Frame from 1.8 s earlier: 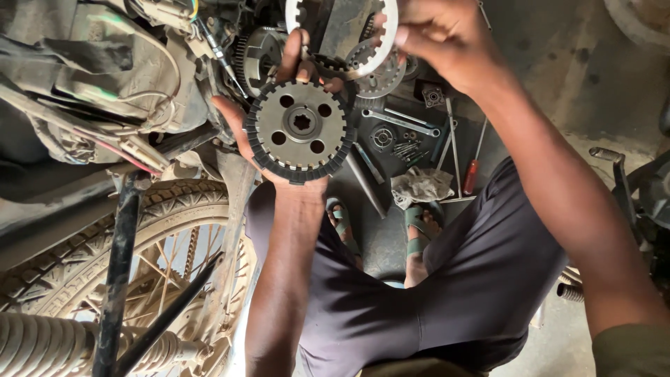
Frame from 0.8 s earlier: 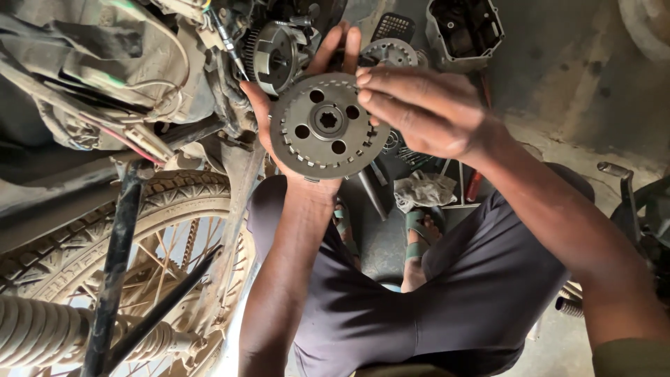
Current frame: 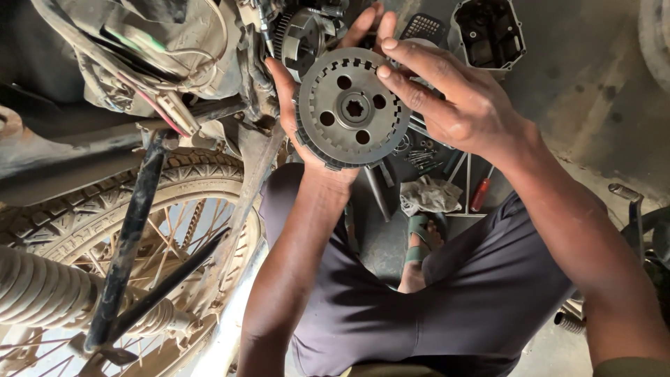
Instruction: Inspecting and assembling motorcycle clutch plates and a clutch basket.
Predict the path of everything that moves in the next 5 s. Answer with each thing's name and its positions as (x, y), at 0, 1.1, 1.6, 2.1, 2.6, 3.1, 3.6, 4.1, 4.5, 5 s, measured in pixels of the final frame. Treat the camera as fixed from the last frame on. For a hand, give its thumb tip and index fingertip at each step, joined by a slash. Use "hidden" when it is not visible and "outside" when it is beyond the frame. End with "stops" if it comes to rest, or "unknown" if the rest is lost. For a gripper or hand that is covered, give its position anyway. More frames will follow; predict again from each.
round toothed clutch hub with four holes: (353, 108) (355, 106) (355, 106) (355, 105) (357, 104) (391, 124) (384, 125) (380, 125) (370, 118) (362, 112)
steel clutch plate with inner teeth: (353, 106) (349, 104) (350, 105) (349, 107) (350, 109) (381, 128) (375, 128) (372, 127) (364, 123) hidden
dark clutch friction ring: hidden hidden hidden hidden hidden hidden (411, 81) (430, 34) (370, 78) (352, 111)
left hand: (263, 62)/(369, 25) (261, 61)/(363, 14) (263, 65)/(360, 14) (262, 65)/(360, 11) (263, 59)/(359, 22) (316, 68)/(401, 52) (305, 67)/(408, 49) (300, 65)/(402, 37) (290, 70)/(376, 41) (274, 69)/(375, 35)
right hand: (416, 83)/(381, 72) (364, 169)/(374, 63) (360, 173)/(375, 63) (358, 172)/(373, 66) (355, 173)/(367, 73) (460, 33)/(451, 15) (440, 76)/(428, 66) (466, 27)/(465, 17) (417, 115)/(415, 110) (395, 167)/(393, 155)

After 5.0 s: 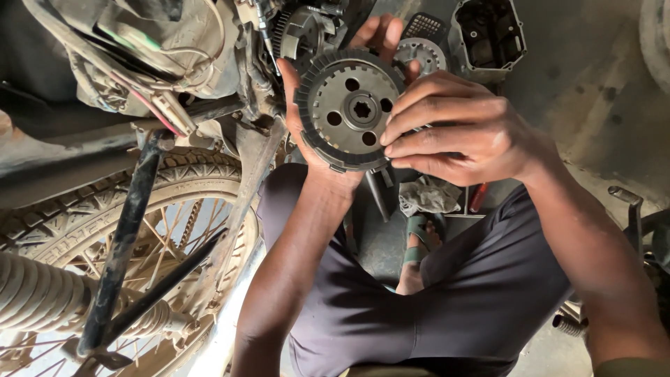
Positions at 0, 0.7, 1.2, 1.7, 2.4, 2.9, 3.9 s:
round toothed clutch hub with four holes: (361, 110) (362, 108) (387, 130) (387, 130) (392, 128) (392, 127) (348, 110)
dark clutch friction ring: (351, 109) (354, 114) (384, 126) (386, 128) (390, 126) (391, 125) (345, 112)
left hand: (271, 65)/(375, 32) (274, 64)/(376, 31) (319, 69)/(411, 59) (330, 66)/(422, 63) (322, 70)/(420, 47) (321, 70)/(421, 46) (260, 59)/(362, 12)
right hand: (394, 167)/(393, 154) (378, 180)/(371, 158) (373, 201)/(356, 185) (374, 199)/(359, 188) (380, 188)/(343, 176) (365, 198)/(345, 184) (421, 72)/(416, 57)

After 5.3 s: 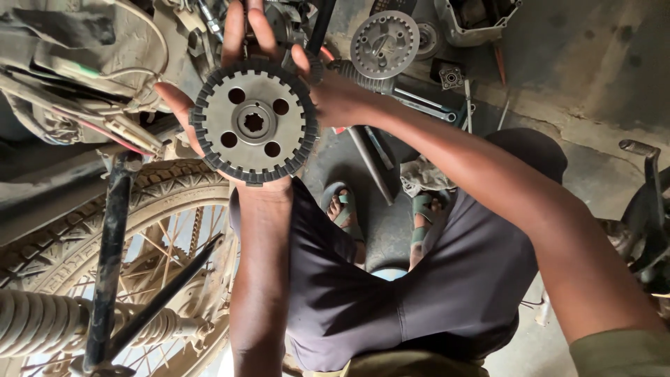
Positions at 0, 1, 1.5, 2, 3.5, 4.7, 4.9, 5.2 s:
round toothed clutch hub with four holes: (253, 123) (337, 123) (356, 131) (321, 122) (297, 122) (340, 139) (327, 130) (315, 121)
dark clutch friction ring: (253, 123) (328, 125) (344, 131) (314, 127) (298, 128) (330, 140) (320, 134) (312, 128)
steel clutch plate with inner teeth: hidden (416, 64) (415, 63) (375, 40) (343, 15) (402, 59) (384, 52) (364, 36)
left hand: (149, 88)/(238, 15) (254, 62)/(353, 56) (280, 62)/(380, 61) (227, 76)/(339, 49) (204, 94)/(303, 26) (251, 67)/(366, 63) (234, 73)/(349, 51) (219, 80)/(324, 38)
right hand: (294, 110)/(282, 65) (386, 15)/(413, 20) (377, 37)/(403, 31) (394, 18)/(395, 25) (381, 49)/(382, 50) (422, 38)/(454, 42) (412, 37)/(446, 41) (399, 45)/(418, 50)

